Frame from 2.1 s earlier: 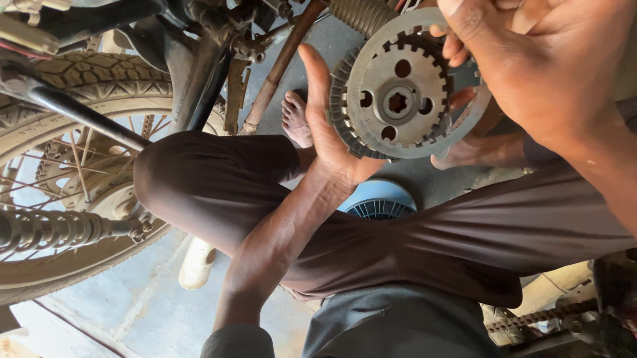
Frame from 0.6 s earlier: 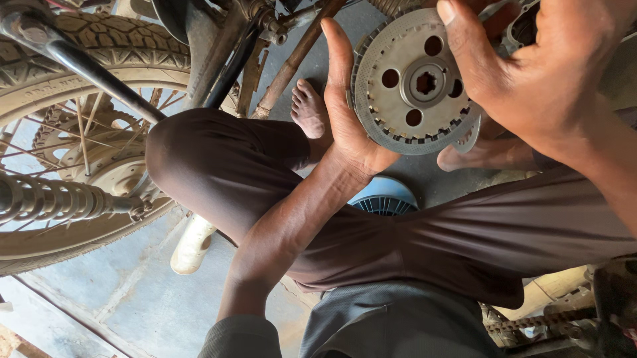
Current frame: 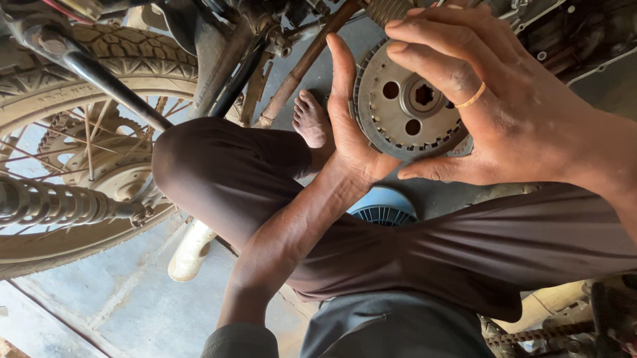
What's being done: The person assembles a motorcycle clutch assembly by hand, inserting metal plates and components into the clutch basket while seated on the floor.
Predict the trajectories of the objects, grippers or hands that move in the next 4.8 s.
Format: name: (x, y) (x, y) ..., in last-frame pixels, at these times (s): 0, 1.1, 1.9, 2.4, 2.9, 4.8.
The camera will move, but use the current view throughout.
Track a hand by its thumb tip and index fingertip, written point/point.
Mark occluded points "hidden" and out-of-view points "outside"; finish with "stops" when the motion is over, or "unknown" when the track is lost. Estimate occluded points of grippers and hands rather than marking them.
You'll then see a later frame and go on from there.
toothed clutch hub with plate stack: (420, 95) (417, 93) (420, 90) (388, 78) (377, 78) (395, 95)
steel clutch plate ring: (418, 94) (419, 92) (417, 85) (387, 74) (378, 75) (398, 89)
steel clutch plate ring: (463, 147) hidden (466, 131) (451, 112) (447, 111) (463, 131)
left hand: (326, 52)/(416, 42) (324, 51)/(415, 45) (318, 48)/(437, 35) (288, 40)/(405, 5) (278, 45)/(385, 4) (300, 43)/outside
right hand: (411, 180)/(403, 58) (409, 176)/(404, 51) (459, 134)/(468, 41) (490, 60)/(493, 27) (489, 75)/(497, 34) (501, 76)/(506, 55)

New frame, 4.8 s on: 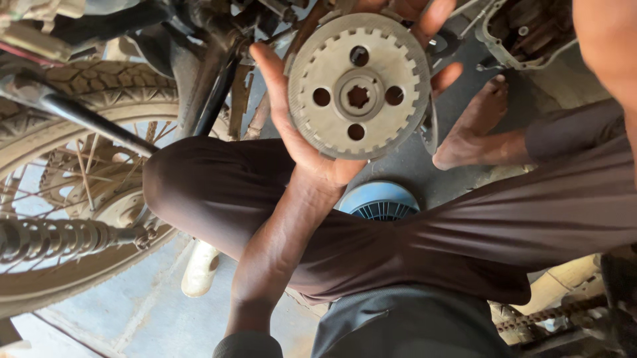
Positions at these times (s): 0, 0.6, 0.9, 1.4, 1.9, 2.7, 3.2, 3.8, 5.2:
toothed clutch hub with plate stack: (357, 93) (357, 78) (360, 76) (363, 73) (381, 78) (381, 74) (384, 74) (390, 75) (348, 65)
steel clutch plate ring: (429, 121) hidden hidden hidden hidden hidden hidden hidden (417, 96)
dark clutch friction plate: hidden (352, 77) (355, 77) (354, 76) (375, 79) (377, 74) (382, 74) (389, 74) (349, 61)
left hand: (255, 55)/outside (258, 61)/(332, 43) (259, 59)/(332, 42) (267, 59)/(338, 46) (287, 54)/(354, 49) (293, 54)/(352, 48) (300, 49)/(357, 48) (307, 49)/(365, 56) (246, 45)/outside
right hand: (454, 62)/(455, 41) (410, 168)/(389, 130) (411, 162)/(392, 123) (416, 171)/(386, 137) (422, 171)/(371, 143) (422, 166)/(384, 158) (422, 157)/(393, 152) (427, 146)/(402, 139) (460, 65)/(444, 17)

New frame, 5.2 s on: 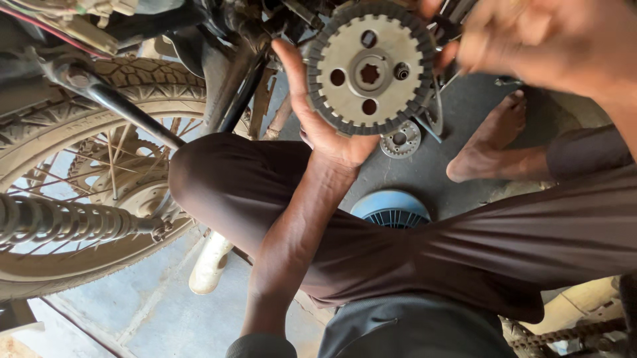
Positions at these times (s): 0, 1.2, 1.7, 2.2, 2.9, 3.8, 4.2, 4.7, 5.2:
toothed clutch hub with plate stack: (369, 73) (366, 86) (341, 78) (367, 86) (370, 88) (393, 89) (394, 87) (390, 83) (392, 82)
steel clutch plate ring: (435, 104) (469, 71) hidden hidden (468, 39) (374, 88) (379, 84) (382, 77) (386, 78)
dark clutch friction plate: (370, 69) (366, 81) (343, 76) (367, 84) (369, 85) hidden hidden hidden hidden
left hand: (275, 50)/(368, 8) (261, 52)/outside (242, 47)/outside (270, 49)/outside (272, 56)/(382, 6) (301, 50)/(386, 37) (300, 49)/(383, 38) (297, 49)/(381, 35) (297, 51)/(374, 41)
right hand: (479, 76)/(464, 31) (481, 129)/(478, 40) unknown

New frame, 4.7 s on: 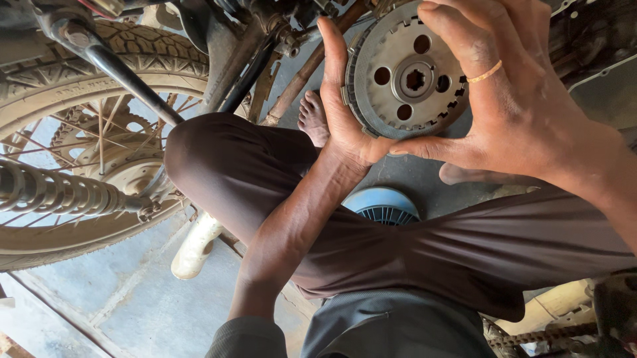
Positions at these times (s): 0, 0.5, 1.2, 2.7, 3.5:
left hand: (319, 32)/(410, 27) (318, 34)/(403, 32) (319, 35)/(398, 29) (325, 40)/(391, 31) (334, 43)/(393, 37)

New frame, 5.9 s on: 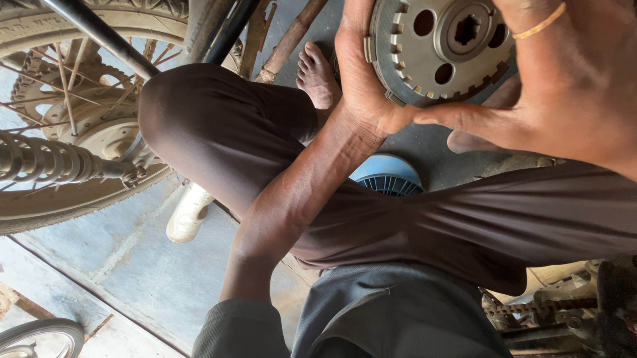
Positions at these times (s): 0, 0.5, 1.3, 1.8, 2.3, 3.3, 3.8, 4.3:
toothed clutch hub with plate stack: (456, 32) (453, 37) (413, 28) (427, 30) (435, 22) (448, 49) (447, 50) (443, 47)
dark clutch friction plate: hidden hidden hidden hidden (424, 23) (448, 47) stops
left hand: outside outside outside outside outside outside/(448, 0) (410, 3)/outside outside/(465, 16)

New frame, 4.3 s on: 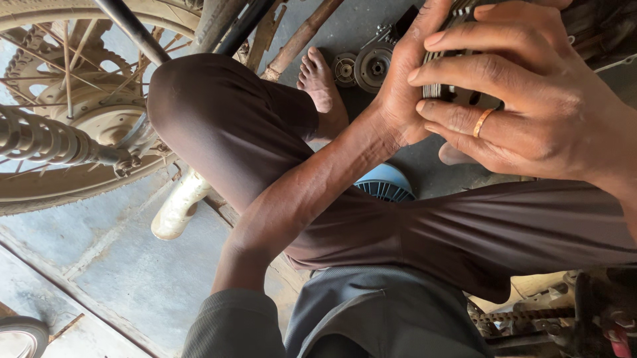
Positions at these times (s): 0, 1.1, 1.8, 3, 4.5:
toothed clutch hub with plate stack: (463, 55) (488, 64) (496, 98) (474, 59) (442, 33)
dark clutch friction plate: (472, 54) (492, 58) (506, 101) (485, 56) (442, 31)
left hand: (432, 2)/(484, 28) outside/(501, 14) (497, 107)/(531, 18) (462, 16)/(503, 6) outside/(390, 0)
right hand: (433, 129)/(421, 110) (553, 45)/(558, 12) (534, 82)/(510, 54) (467, 82)/(501, 1) (424, 107)/(438, 87)

